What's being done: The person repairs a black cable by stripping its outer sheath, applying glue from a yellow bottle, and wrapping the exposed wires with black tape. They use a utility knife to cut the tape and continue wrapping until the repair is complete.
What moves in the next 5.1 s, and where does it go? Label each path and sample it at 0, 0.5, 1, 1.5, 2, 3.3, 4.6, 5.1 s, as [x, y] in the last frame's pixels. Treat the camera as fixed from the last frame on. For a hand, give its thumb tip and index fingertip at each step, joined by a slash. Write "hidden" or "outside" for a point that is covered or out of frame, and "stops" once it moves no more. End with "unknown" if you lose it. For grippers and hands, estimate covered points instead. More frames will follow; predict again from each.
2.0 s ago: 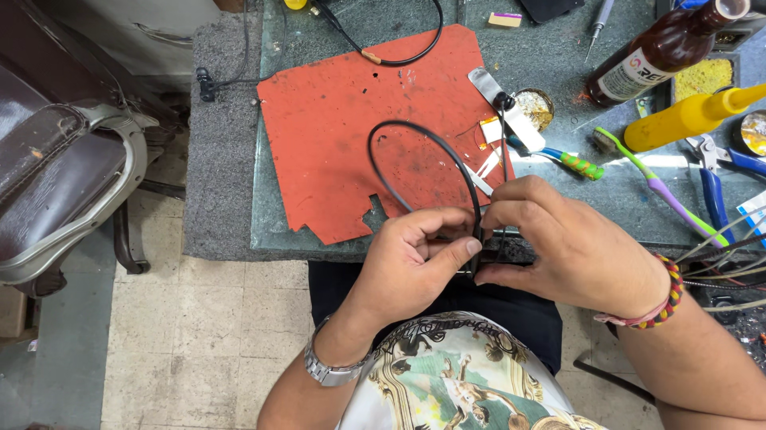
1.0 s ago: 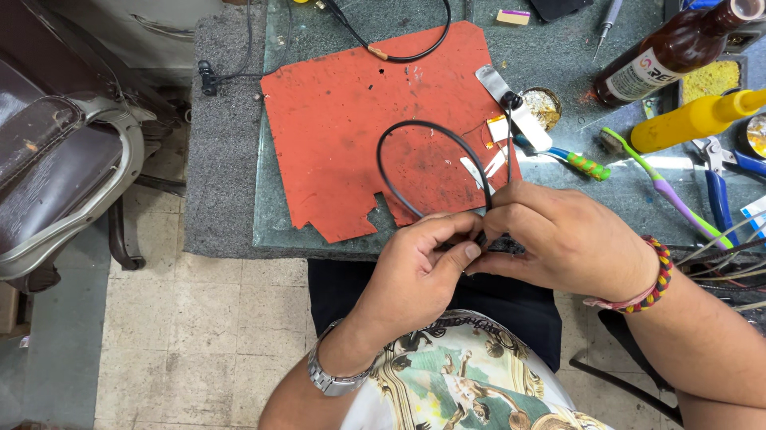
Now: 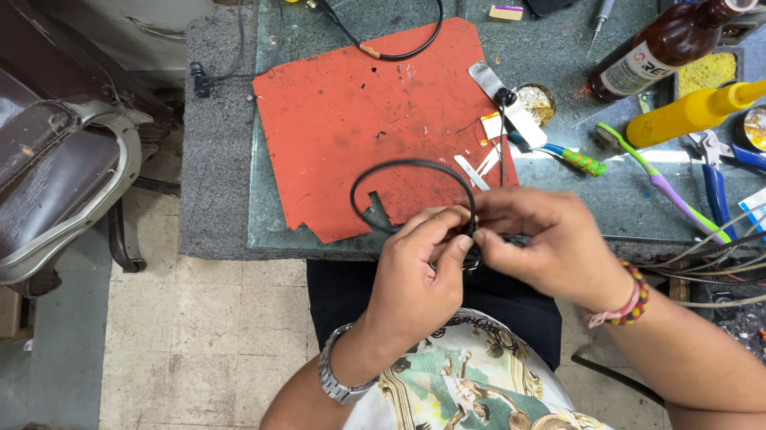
black neckband earphone cable: [445, 171] [459, 175] [453, 177] [411, 154] [395, 173] [357, 200] [396, 279] [404, 275]
oblong black plastic casing cover: hidden hidden hidden [477, 229] [488, 238] [513, 189] [481, 158] [481, 158]
left hand: [464, 239]/[468, 216] [481, 244]/[472, 216] [470, 238]/[465, 215] [445, 226]/[453, 204] [436, 228]/[442, 207] [405, 236]/[407, 211] [449, 251]/[451, 231] [456, 253]/[458, 233]
right hand: [485, 238]/[476, 204] [487, 236]/[469, 208] [496, 224]/[475, 206] [483, 244]/[485, 211] [498, 250]/[503, 217] [532, 204]/[556, 198] [461, 245]/[460, 231] [469, 244]/[469, 231]

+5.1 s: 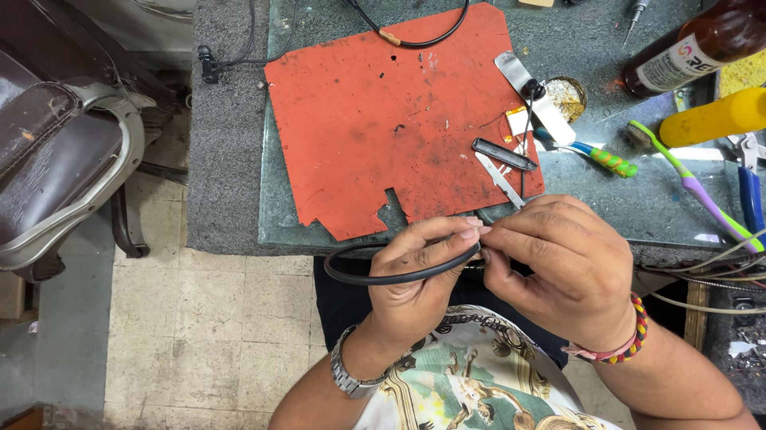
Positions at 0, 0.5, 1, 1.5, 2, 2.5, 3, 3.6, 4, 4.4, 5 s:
black neckband earphone cable: [419, 275] [417, 253] [420, 252] [399, 197] [396, 183] [404, 186] [409, 191] [402, 164] [405, 147] [414, 143] [425, 143]
left hand: [473, 253]/[477, 233] [473, 257]/[474, 236] [478, 257]/[479, 238] [445, 241]/[444, 212] [445, 245]/[445, 205] [456, 257]/[453, 205] [462, 260]/[459, 211] [447, 225]/[445, 184] [445, 213]/[450, 170] [451, 215]/[458, 172] [454, 216]/[461, 173]
right hand: [487, 245]/[489, 232] [488, 245]/[491, 232] [493, 243]/[498, 235] [504, 259]/[506, 235] [485, 272]/[495, 252] [492, 274]/[499, 253] [504, 262]/[509, 246] [500, 245]/[508, 215] [507, 204]/[511, 183] [489, 228]/[498, 218] [483, 239]/[514, 230]

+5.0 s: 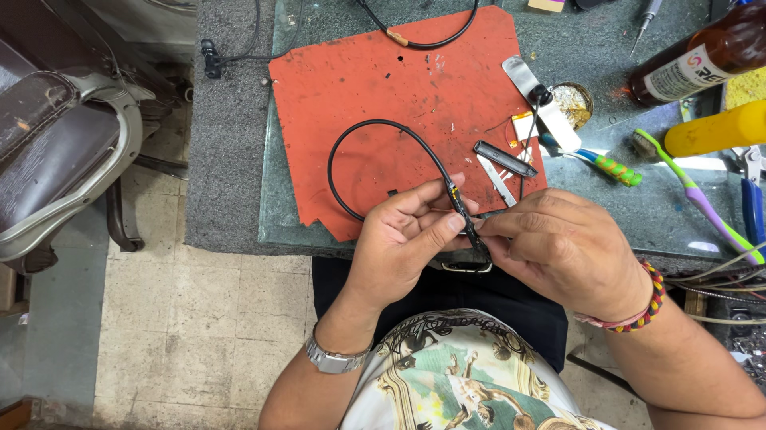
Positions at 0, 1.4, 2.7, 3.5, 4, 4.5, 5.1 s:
black neckband earphone cable: [426, 146] [432, 143] [435, 141] [442, 138] stops
left hand: [454, 220]/[461, 176] [454, 220]/[464, 179] [455, 217]/[463, 181] [462, 217]/[469, 181] stops
right hand: [482, 243]/[514, 236] [484, 247]/[501, 233] [485, 241]/[523, 245] [483, 238]/[518, 239] [487, 238]/[525, 229] [497, 251]/[492, 226] [497, 235]/[493, 226]

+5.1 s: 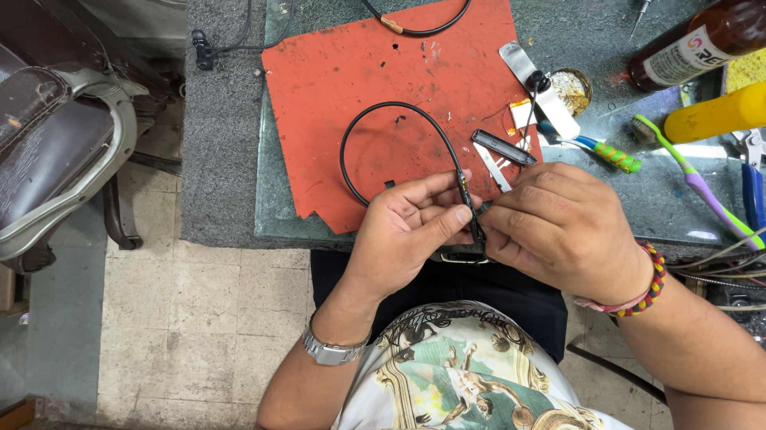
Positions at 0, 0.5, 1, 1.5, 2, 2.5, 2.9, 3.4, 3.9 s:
left hand: [461, 210]/[469, 174] [459, 208]/[466, 172] [462, 210]/[472, 172] [464, 213]/[477, 177] [461, 221]/[477, 187] [460, 228]/[478, 193] [458, 224]/[472, 189] [459, 229]/[477, 191] [465, 234]/[476, 181]
right hand: [494, 225]/[489, 215] [488, 232]/[491, 225] [483, 226]/[511, 223] [484, 214]/[526, 207] [488, 188]/[532, 187] [505, 162]/[532, 176] [492, 247]/[488, 186] [492, 211]/[495, 196] [503, 180]/[513, 172]

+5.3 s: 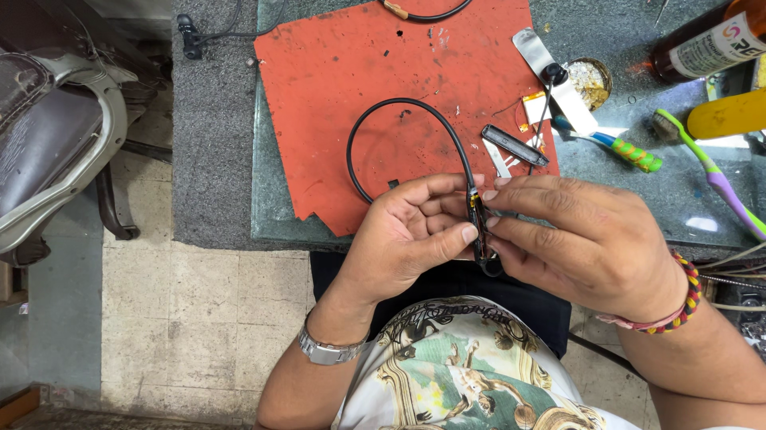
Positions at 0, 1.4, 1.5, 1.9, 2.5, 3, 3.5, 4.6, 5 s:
black neckband earphone cable: [450, 130] [441, 123] [442, 123] [442, 123] [430, 124] [424, 133] [413, 155] [399, 221] [402, 174]
left hand: [464, 229]/[478, 182] [465, 211]/[474, 170] [466, 211]/[475, 169] [467, 210]/[475, 171] [463, 206]/[469, 168] [464, 210]/[468, 170] [465, 220]/[463, 182] [486, 228]/[485, 210] [490, 230]/[489, 222]

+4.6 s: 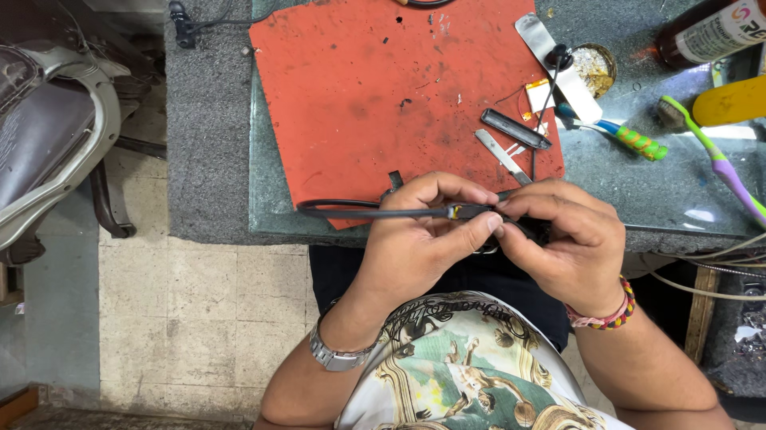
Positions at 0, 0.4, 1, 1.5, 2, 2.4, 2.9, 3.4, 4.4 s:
black neckband earphone cable: [397, 214] [401, 167] [406, 176] [414, 159] [422, 149] [412, 167] [420, 155] [424, 150] [438, 131]
left hand: [486, 219]/[485, 201] [489, 221]/[489, 214] [492, 224]/[487, 210] [492, 228]/[486, 215] [491, 241]/[486, 215] [487, 241]/[470, 205] [482, 242]/[458, 203] [481, 242]/[452, 207] [479, 245]/[444, 202]
right hand: [501, 227]/[510, 210] [499, 231]/[510, 216] [502, 226]/[513, 211] [504, 230]/[506, 213] [500, 239]/[500, 223] [487, 238]/[494, 225] [493, 235]/[499, 223] [503, 237]/[510, 222] [509, 243]/[518, 221]

